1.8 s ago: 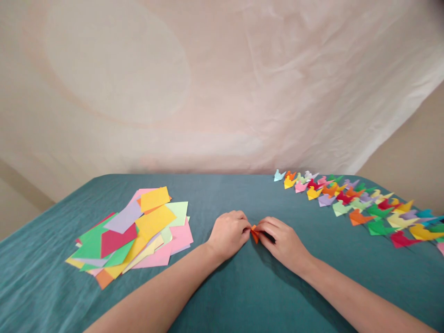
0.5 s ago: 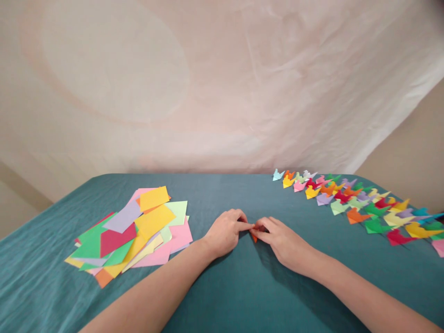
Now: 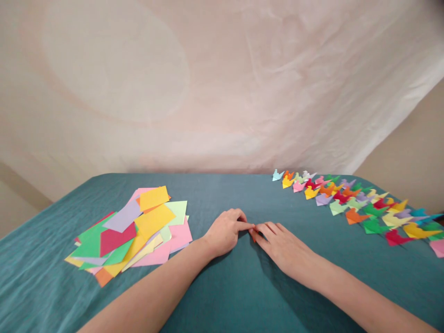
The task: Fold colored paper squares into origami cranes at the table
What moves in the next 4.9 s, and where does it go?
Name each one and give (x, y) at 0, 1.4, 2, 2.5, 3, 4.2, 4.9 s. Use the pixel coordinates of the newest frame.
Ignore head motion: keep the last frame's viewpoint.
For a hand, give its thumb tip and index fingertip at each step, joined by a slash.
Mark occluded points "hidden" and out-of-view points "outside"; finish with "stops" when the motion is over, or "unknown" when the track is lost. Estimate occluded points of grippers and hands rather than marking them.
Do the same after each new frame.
left hand: (241, 228)/(256, 228) (242, 229)/(255, 229) (242, 229)/(257, 229) (246, 232)/(256, 229) (243, 230)/(255, 229) (247, 241)/(253, 231) (246, 236)/(253, 233)
right hand: (265, 243)/(252, 234) outside unknown

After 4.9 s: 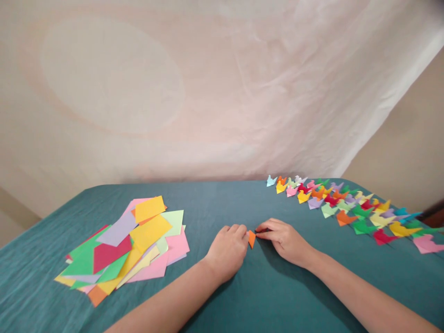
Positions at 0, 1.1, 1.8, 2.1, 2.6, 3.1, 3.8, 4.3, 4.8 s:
left hand: (244, 243)/(250, 240) (243, 243)/(249, 241) (246, 251)/(252, 245) (247, 252)/(252, 247) (247, 255)/(252, 249) (244, 256)/(251, 252) (238, 242)/(252, 238) (241, 247)/(253, 241) (242, 247)/(256, 244)
right hand: (268, 234)/(254, 239) (260, 244)/(246, 236) (260, 242)/(248, 237) (262, 242)/(251, 240) (262, 244)/(252, 243) (262, 244)/(250, 240) (259, 247)/(250, 245) (262, 250)/(250, 249) (267, 246)/(252, 247)

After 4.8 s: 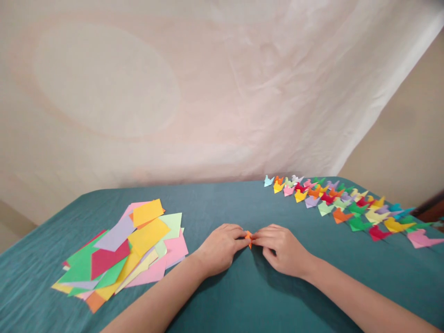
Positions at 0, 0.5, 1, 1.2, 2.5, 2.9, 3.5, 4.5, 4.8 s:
left hand: (241, 248)/(254, 244) (238, 246)/(254, 241) (234, 244)/(253, 234) (234, 244)/(253, 233) (237, 244)/(252, 240) (236, 244)/(252, 239) (235, 244)/(253, 237) stops
right hand: (265, 246)/(251, 247) (264, 239)/(252, 240) (256, 240)/(249, 238) (255, 239)/(249, 240) (253, 231)/(253, 235) (253, 231)/(255, 234) (255, 233)/(250, 231) (255, 233)/(243, 227) (261, 239)/(248, 234)

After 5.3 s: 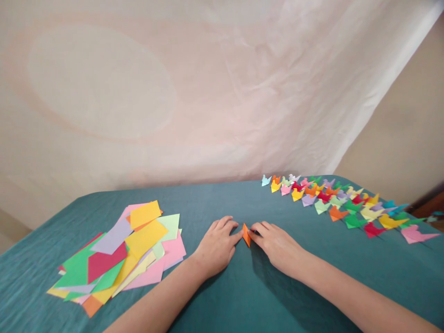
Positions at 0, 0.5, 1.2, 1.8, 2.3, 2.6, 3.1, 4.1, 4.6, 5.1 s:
left hand: (233, 244)/(247, 234) (234, 244)/(242, 236) (235, 244)/(244, 237) (234, 245)/(244, 237) (239, 245)/(250, 235) (242, 245)/(252, 234) (242, 247)/(251, 234) stops
right hand: (260, 241)/(249, 238) (259, 240)/(250, 237) (257, 240)/(246, 232) (256, 242)/(248, 240) (256, 243)/(247, 239) (255, 241)/(247, 239) (262, 237)/(251, 237) (255, 239)/(247, 235) (251, 234)/(244, 230) (253, 230)/(242, 224)

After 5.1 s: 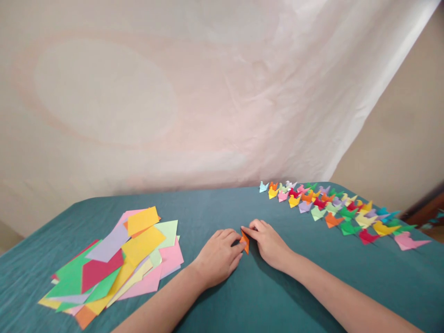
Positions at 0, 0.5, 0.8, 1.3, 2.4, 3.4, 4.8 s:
right hand: (251, 237)/(240, 231) (258, 245)/(247, 243) (258, 247)/(248, 245) (259, 247)/(248, 244) (266, 251)/(249, 248) (268, 249)/(249, 246) (267, 248)/(244, 245)

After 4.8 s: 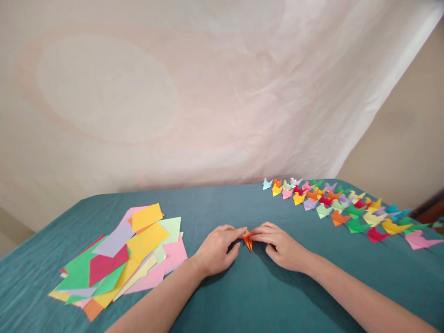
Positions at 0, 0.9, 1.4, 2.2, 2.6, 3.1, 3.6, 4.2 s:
left hand: (238, 245)/(250, 232) (239, 247)/(251, 231) (244, 250)/(252, 238) (251, 259)/(252, 242) (250, 255)/(251, 241) (248, 252)/(251, 238) (249, 256)/(252, 234) (251, 262)/(252, 234)
right hand: (270, 246)/(247, 242) (268, 244)/(249, 239) (268, 244)/(246, 235) (265, 244)/(245, 238) (258, 247)/(248, 240) (262, 250)/(249, 243) (269, 260)/(247, 250) (267, 238)/(254, 239)

